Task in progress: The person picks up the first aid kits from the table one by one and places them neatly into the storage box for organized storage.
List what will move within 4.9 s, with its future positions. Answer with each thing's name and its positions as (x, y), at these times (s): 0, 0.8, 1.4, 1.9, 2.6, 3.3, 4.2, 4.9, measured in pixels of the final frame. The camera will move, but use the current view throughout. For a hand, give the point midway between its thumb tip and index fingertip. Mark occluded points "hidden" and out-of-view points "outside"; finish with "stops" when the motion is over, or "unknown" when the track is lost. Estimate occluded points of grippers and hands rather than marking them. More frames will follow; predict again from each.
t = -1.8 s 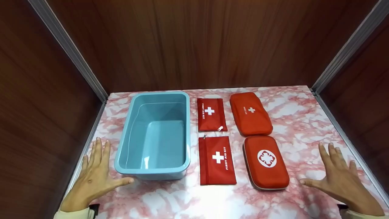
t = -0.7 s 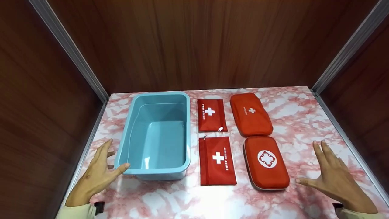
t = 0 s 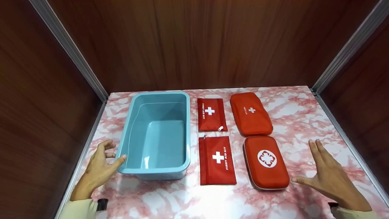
right hand: (305, 157) (303, 157) (300, 156) (295, 156) (291, 155) (289, 155) (286, 156) (282, 157)

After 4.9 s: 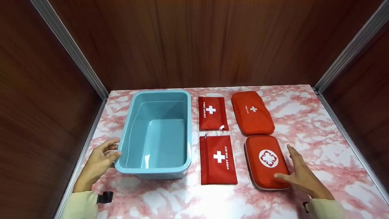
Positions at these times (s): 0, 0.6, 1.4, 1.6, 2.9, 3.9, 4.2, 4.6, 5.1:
red hard first aid case with round white emblem: (268, 162) (268, 162) (268, 162) (268, 162) (267, 161) (268, 158) (268, 157) (268, 155) (267, 153)
right hand: (283, 157) (276, 157) (264, 156) (262, 156) (261, 157) (262, 155) (262, 153) (262, 151) (261, 149)

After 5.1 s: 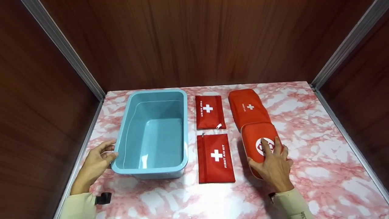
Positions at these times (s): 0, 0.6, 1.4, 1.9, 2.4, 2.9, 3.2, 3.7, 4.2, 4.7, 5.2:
red hard first aid case with round white emblem: (264, 150) (262, 147) (257, 143) (251, 142) (248, 140) (243, 137) (238, 134) (232, 132) (231, 129) (228, 127) (225, 125)
right hand: (258, 147) (256, 144) (251, 141) (247, 140) (243, 138) (238, 136) (233, 134) (228, 132) (226, 129) (224, 127) (220, 126)

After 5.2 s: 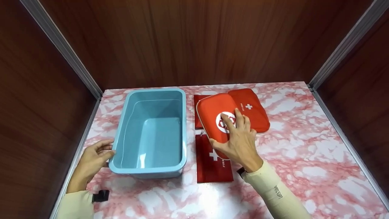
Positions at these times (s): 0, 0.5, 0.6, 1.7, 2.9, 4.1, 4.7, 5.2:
red hard first aid case with round white emblem: (224, 125) (221, 125) (220, 124) (199, 131) (187, 129) (181, 130) (178, 131) (175, 131)
right hand: (219, 125) (216, 125) (215, 124) (195, 131) (184, 130) (188, 127) (187, 137) (183, 143)

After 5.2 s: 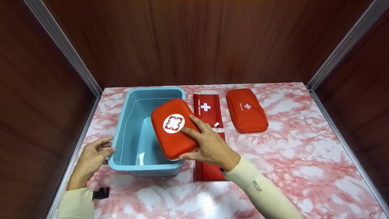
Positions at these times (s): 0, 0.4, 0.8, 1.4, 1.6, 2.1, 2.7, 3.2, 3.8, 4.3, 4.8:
red hard first aid case with round white emblem: (175, 129) (168, 132) (166, 135) (167, 143) (164, 146) stops
right hand: (182, 141) (173, 140) (170, 141) (176, 140) (182, 140) (194, 141) (204, 138) (210, 137) (214, 137) (216, 140) (216, 146)

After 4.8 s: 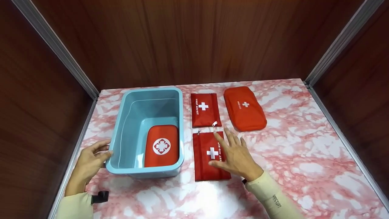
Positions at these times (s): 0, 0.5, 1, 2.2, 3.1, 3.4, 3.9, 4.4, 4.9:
right hand: (214, 145) (215, 153) (213, 156) (211, 158) (220, 159) (222, 151) (220, 151) (219, 151) (227, 149)

